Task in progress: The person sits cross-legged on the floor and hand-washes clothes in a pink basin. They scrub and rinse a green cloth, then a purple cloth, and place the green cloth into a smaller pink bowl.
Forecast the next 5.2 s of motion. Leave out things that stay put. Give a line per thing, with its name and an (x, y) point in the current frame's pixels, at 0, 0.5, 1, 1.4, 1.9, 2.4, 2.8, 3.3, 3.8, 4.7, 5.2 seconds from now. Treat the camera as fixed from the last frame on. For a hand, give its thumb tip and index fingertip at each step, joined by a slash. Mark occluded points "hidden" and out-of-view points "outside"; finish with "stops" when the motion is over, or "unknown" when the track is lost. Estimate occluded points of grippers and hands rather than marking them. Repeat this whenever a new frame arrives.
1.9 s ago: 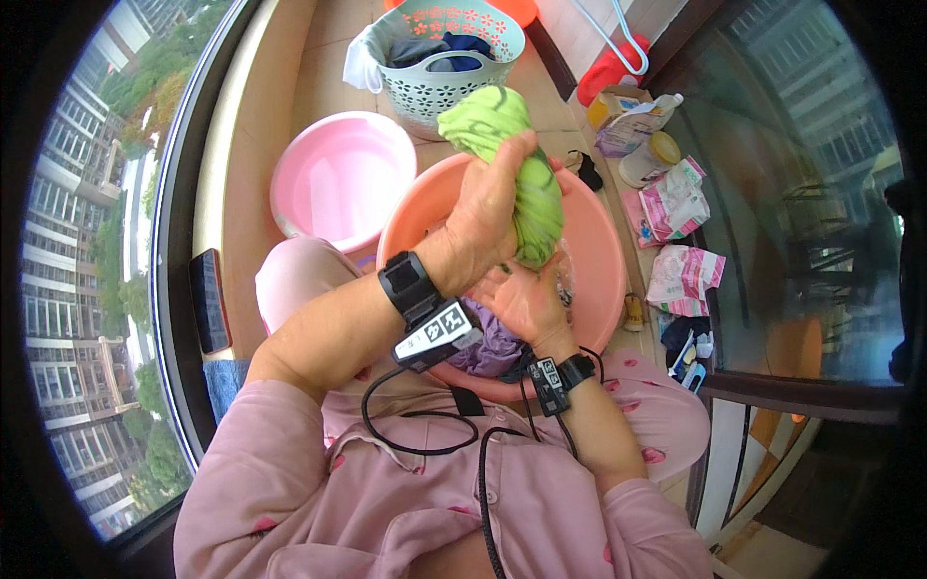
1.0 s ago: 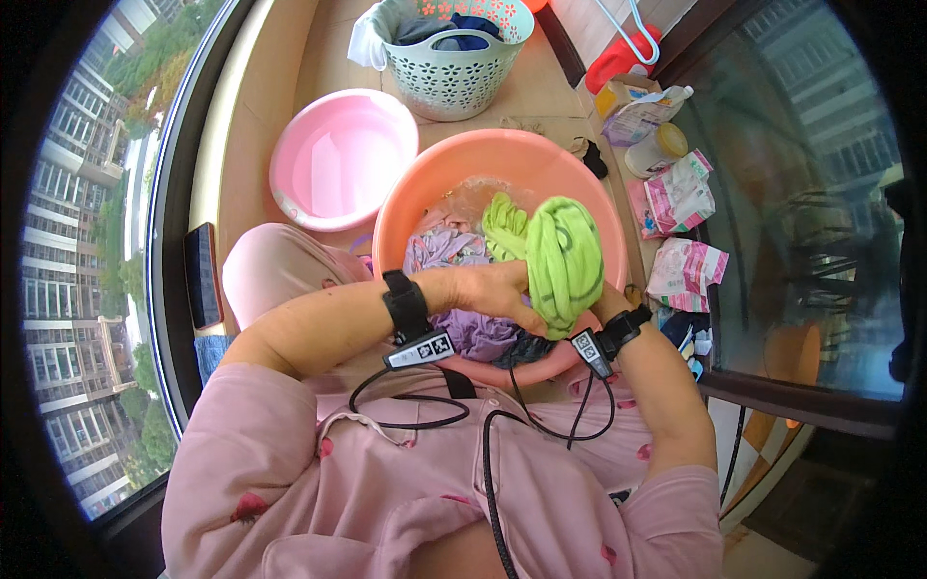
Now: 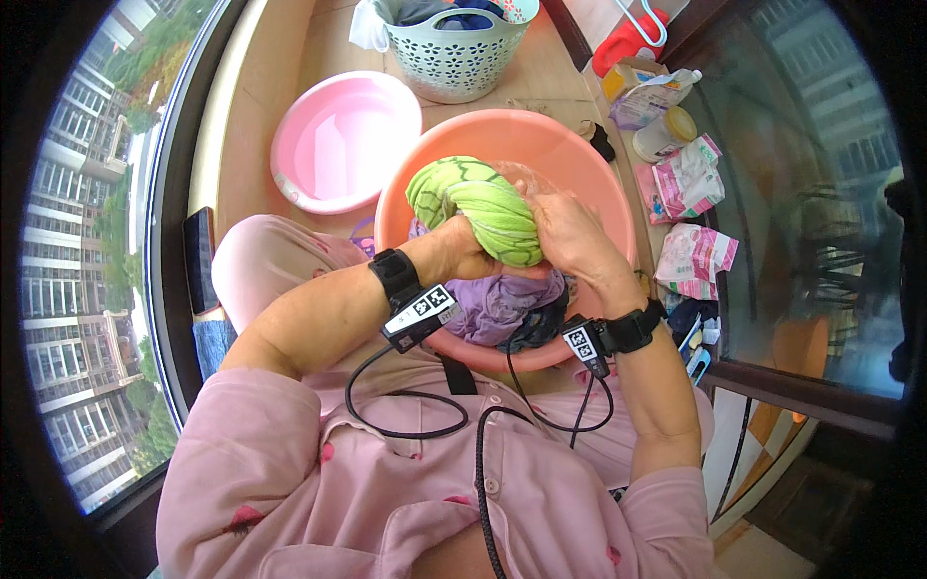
green patterned cloth: (481, 208) (491, 159) (497, 187) (501, 218) (509, 219) (517, 240) (501, 208) (481, 188) (473, 180) (490, 245) (497, 225)
left hand: (519, 196)/(546, 215) (515, 135)/(556, 149) (512, 147)/(563, 157) (510, 201)/(547, 221) (526, 226)/(542, 248) (520, 278)/(533, 272) (520, 217)/(528, 216) (537, 156)/(534, 168) (522, 181)/(539, 167) (508, 210)/(538, 222) (521, 246)/(531, 242)
right hand: (521, 203)/(526, 214) (607, 146)/(586, 158) (546, 197)/(527, 171) (585, 163)/(545, 157) (521, 187)/(520, 169) (509, 191)/(497, 195) (525, 200)/(522, 198) (539, 154)/(540, 124) (580, 143)/(563, 149) (558, 156)/(524, 152) (513, 181)/(510, 160)

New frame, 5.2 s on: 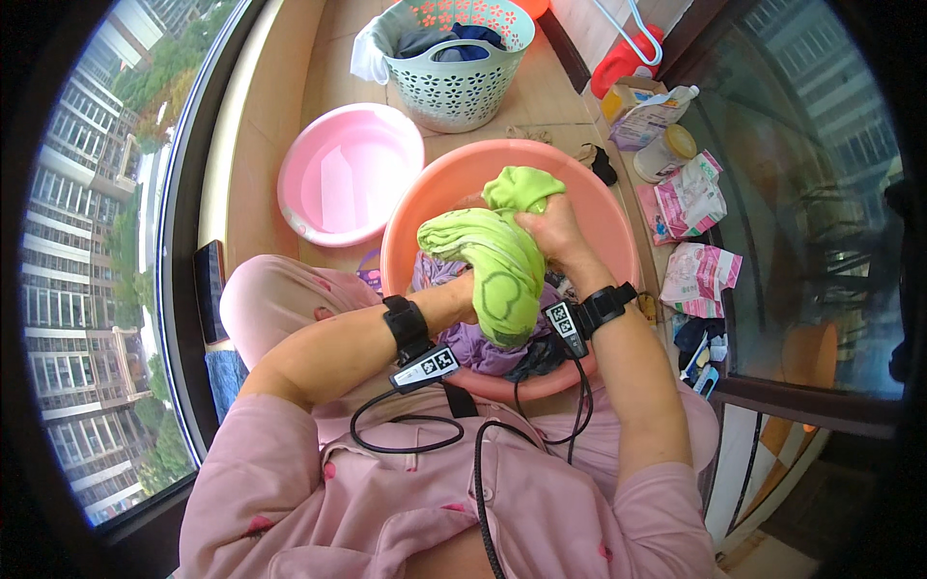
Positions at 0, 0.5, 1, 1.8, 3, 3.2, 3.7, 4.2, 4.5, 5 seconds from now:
green patterned cloth: (500, 258) (519, 259) (523, 217) (527, 225) (516, 278) (519, 283) (508, 245) (521, 262) (507, 243) (526, 273)
left hand: (523, 278)/(534, 273) (539, 275)/(547, 275) (547, 221)/(565, 241) (528, 212)/(562, 216) (516, 319)/(524, 272) (518, 307)/(523, 263) (537, 221)/(569, 212) (533, 224)/(588, 220) (553, 236)/(574, 215) (523, 305)/(536, 277)
right hand: (515, 213)/(511, 192) (524, 213)/(529, 212) (561, 195)/(541, 182) (591, 237)/(573, 230) (536, 228)/(543, 211) (530, 225)/(546, 193) (612, 184)/(591, 165) (645, 167)/(614, 148) (590, 172)/(592, 170) (560, 222)/(563, 214)

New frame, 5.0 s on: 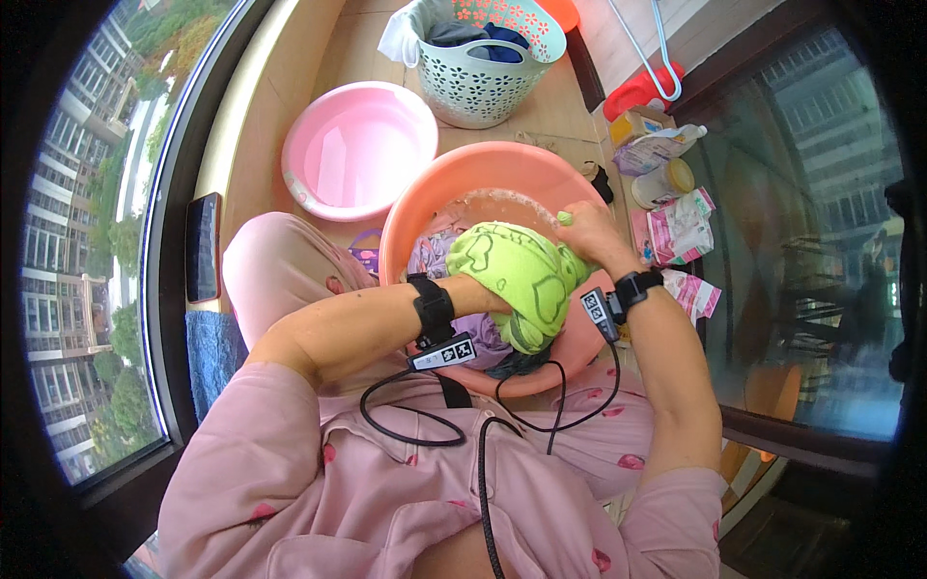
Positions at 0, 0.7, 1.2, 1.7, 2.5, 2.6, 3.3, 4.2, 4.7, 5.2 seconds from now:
green patterned cloth: (521, 275) (553, 233) (591, 223) (561, 225) (550, 240) (552, 242) (546, 271) (577, 201) (579, 158) (655, 175)
left hand: (516, 306)/(529, 280) (565, 243)/(582, 229) (624, 226)/(650, 200) (613, 217)/(648, 203) (536, 289)/(547, 284) (536, 288)/(548, 284) (553, 310)/(563, 300) (542, 246)/(550, 236) (587, 200)/(595, 205) (613, 199)/(619, 222)
right hand: (562, 231)/(564, 224) (638, 208)/(636, 151) (694, 193)/(651, 172) (681, 162)/(667, 132) (582, 214)/(582, 217) (580, 216)/(582, 219) (558, 251)/(563, 258) (604, 222)/(597, 213) (593, 252)/(606, 182) (709, 185)/(720, 123)

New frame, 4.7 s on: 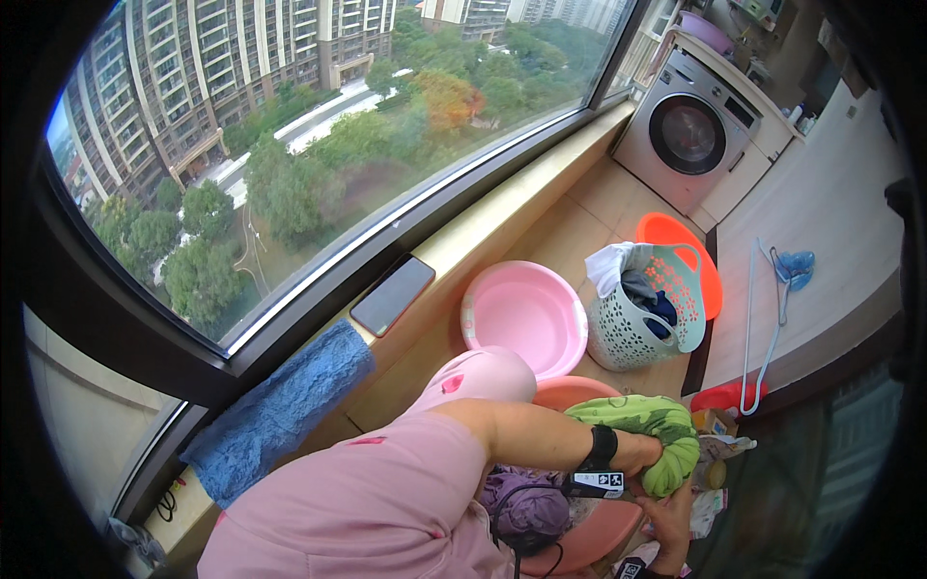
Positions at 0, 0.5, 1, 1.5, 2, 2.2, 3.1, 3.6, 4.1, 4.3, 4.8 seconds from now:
green patterned cloth: (663, 434) (705, 468) (674, 461) (682, 430) (651, 313) (613, 302) (527, 331) stops
left hand: (649, 464)/(651, 469) (673, 472)/(665, 487) (689, 393)/(703, 384) (695, 416)/(715, 396) (674, 272)/(681, 248) (612, 259)/(627, 242) (521, 317)/(528, 302) (562, 281)/(566, 270) (625, 229)/(629, 217) (628, 145)/(636, 144) (404, 282)/(396, 264)
right hand: (639, 497)/(672, 459) (732, 484)/(762, 447) (724, 461)/(747, 434) (696, 452)/(744, 409) (700, 459)/(713, 442) (689, 463)/(702, 442) (660, 506)/(670, 485) (656, 488)/(665, 467) (653, 490)/(662, 466) (651, 486)/(659, 463) (643, 481)/(649, 458)

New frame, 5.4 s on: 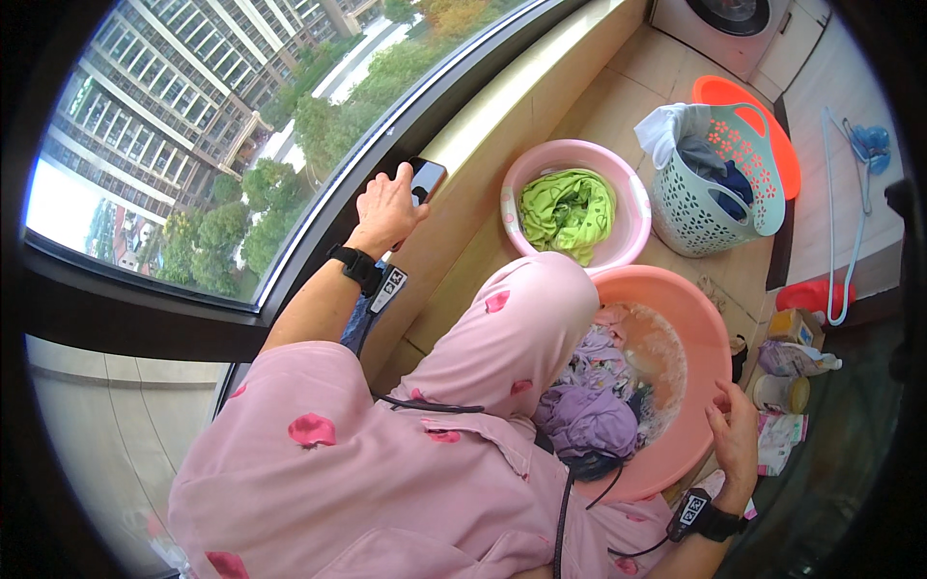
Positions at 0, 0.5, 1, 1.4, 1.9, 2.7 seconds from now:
left hand: (422, 209)/(405, 181) (420, 209)/(405, 176) (419, 211)/(401, 176) (419, 209)/(399, 173) (418, 208)/(400, 173) (473, 172)/(463, 139)

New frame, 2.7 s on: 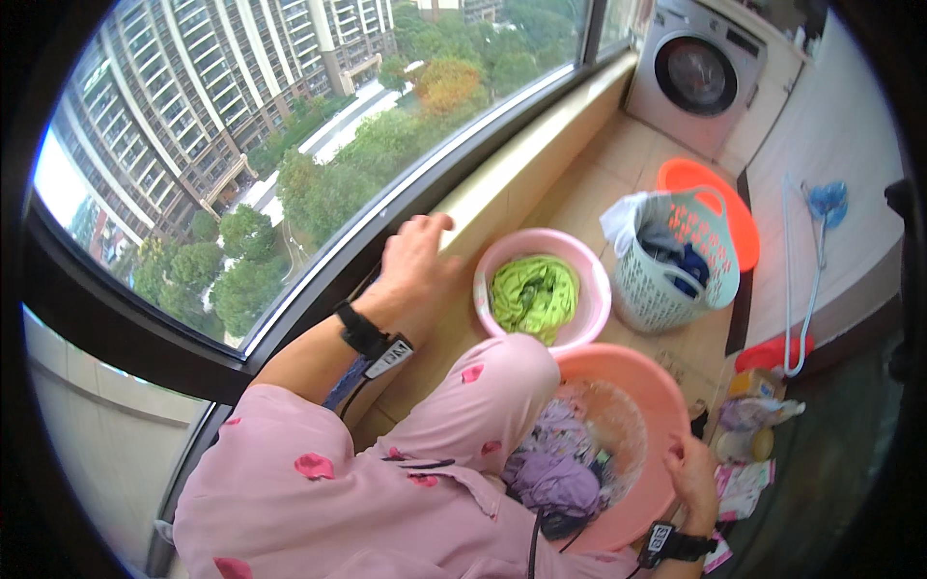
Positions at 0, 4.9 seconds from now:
left hand: (454, 259)/(448, 229) (597, 79)/(600, 58)
right hand: (666, 458)/(674, 437) (615, 565)/(631, 529)

